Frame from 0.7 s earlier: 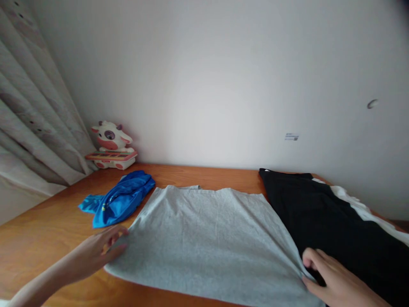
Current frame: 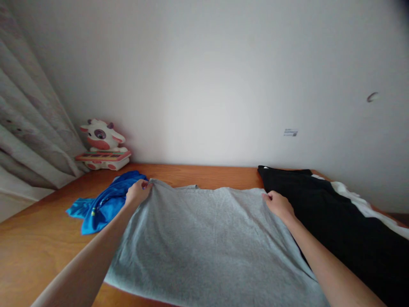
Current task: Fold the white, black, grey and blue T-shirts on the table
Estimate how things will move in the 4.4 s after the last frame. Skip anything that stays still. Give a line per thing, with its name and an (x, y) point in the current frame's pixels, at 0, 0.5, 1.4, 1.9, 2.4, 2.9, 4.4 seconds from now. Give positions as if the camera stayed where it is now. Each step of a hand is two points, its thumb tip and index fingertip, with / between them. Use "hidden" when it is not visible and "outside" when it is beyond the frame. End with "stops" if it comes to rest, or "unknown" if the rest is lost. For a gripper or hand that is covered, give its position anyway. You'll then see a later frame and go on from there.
left hand: (152, 185)/(149, 187) (186, 190)/(188, 185) (193, 196)/(190, 189) (191, 194)/(193, 192) (182, 210)/(183, 205) (186, 217)/(184, 206) (199, 208)/(197, 196)
right hand: (264, 195)/(266, 200) (253, 197)/(255, 195) (223, 201)/(227, 193) (224, 201)/(230, 193) (226, 213)/(232, 202) (228, 218)/(233, 207) (213, 209)/(217, 197)

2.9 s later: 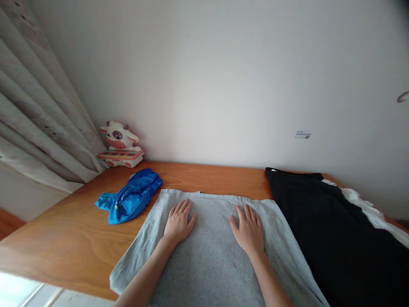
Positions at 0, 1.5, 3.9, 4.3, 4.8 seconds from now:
grey T-shirt: (214, 247) (214, 247) (315, 244) (306, 226) (306, 226)
left hand: (195, 214)/(193, 204) (207, 207)/(205, 195) (265, 146)/(260, 140) (253, 208)/(258, 207) (186, 205)/(189, 201)
right hand: (233, 218)/(239, 208) (220, 209)/(224, 197) outside (365, 273)/(366, 272) (235, 212)/(236, 214)

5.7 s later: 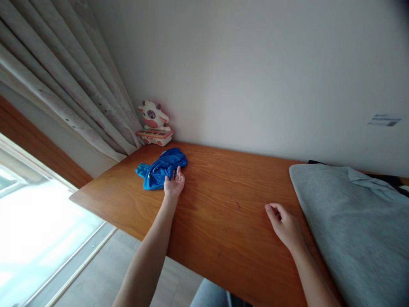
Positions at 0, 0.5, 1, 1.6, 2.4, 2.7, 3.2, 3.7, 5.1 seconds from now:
blue T-shirt: (163, 169) (208, 194) (239, 227) (236, 214) (240, 215) (245, 215) (240, 215) (239, 214) (242, 204)
left hand: (165, 175)/(174, 168) (219, 203)/(216, 212) (232, 207)/(232, 191) (241, 202)/(235, 199) (237, 182)/(233, 186) (234, 178)/(233, 179) (219, 170)/(222, 175) (231, 183)/(226, 185) (234, 188)/(223, 199)
right hand: (267, 206)/(268, 209) (265, 207)/(269, 202) (244, 207)/(246, 196) (249, 188)/(246, 186) (257, 183)/(252, 186) (271, 187)/(264, 185) (243, 198)/(249, 184) (254, 191)/(253, 193) (248, 206)/(243, 200)

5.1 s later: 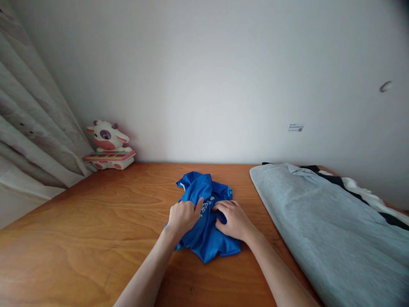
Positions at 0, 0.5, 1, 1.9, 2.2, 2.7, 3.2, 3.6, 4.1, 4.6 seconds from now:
left hand: (202, 201)/(193, 217) (211, 219)/(215, 206) (207, 208)/(206, 205) (210, 219)/(210, 202) (206, 208)/(206, 202) (202, 206)/(203, 205) (198, 195)/(198, 192) (203, 197)/(203, 197) (205, 200)/(203, 206) (203, 198)/(203, 201)
right hand: (219, 218)/(213, 212) (221, 206)/(219, 207) (233, 209)/(225, 202) (216, 217)/(218, 200) (223, 217)/(220, 200) (223, 205)/(222, 206) (226, 199)/(224, 200) (225, 199)/(224, 203) stops

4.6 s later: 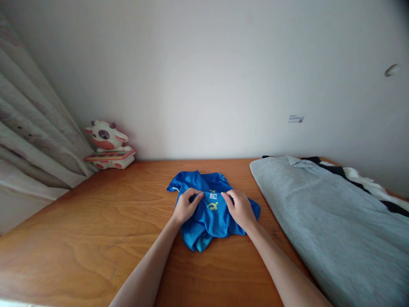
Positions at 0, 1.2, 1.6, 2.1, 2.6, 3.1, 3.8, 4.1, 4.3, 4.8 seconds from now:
left hand: (203, 193)/(203, 196) (206, 199)/(204, 198) (202, 199)/(205, 194) (208, 203)/(209, 202) (204, 203)/(205, 205) (207, 204)/(210, 198) (208, 204)/(209, 203) (206, 204)/(207, 205) (209, 205)/(209, 204) (209, 207)/(211, 206)
right hand: (224, 194)/(224, 199) (227, 199)/(224, 197) (219, 202)/(218, 197) (221, 200)/(220, 202) (224, 202)/(222, 204) (224, 202)/(219, 201) (215, 206)/(215, 202) (217, 205)/(215, 205) (218, 204)/(217, 206) (221, 204)/(220, 208)

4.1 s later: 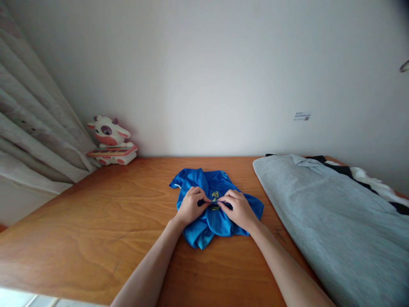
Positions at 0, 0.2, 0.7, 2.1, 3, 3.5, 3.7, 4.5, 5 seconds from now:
blue T-shirt: (213, 206) (214, 206) (214, 206) (213, 205) (217, 204) (220, 205) (225, 200) (200, 187) (217, 200)
left hand: (209, 202)/(209, 203) (211, 203)/(211, 201) (211, 204)/(213, 204) (212, 204)/(209, 191) (210, 204)/(218, 195) (219, 204)/(214, 186) (221, 210)/(208, 182) (192, 180)/(198, 179) (194, 179)/(195, 180)
right hand: (220, 203)/(218, 202) (221, 202)/(219, 204) (223, 202)/(222, 206) (220, 203)/(219, 205) (215, 211)/(217, 187) (227, 195)/(223, 189) (239, 185)/(225, 187) (233, 184)/(225, 178) (229, 184)/(224, 185)

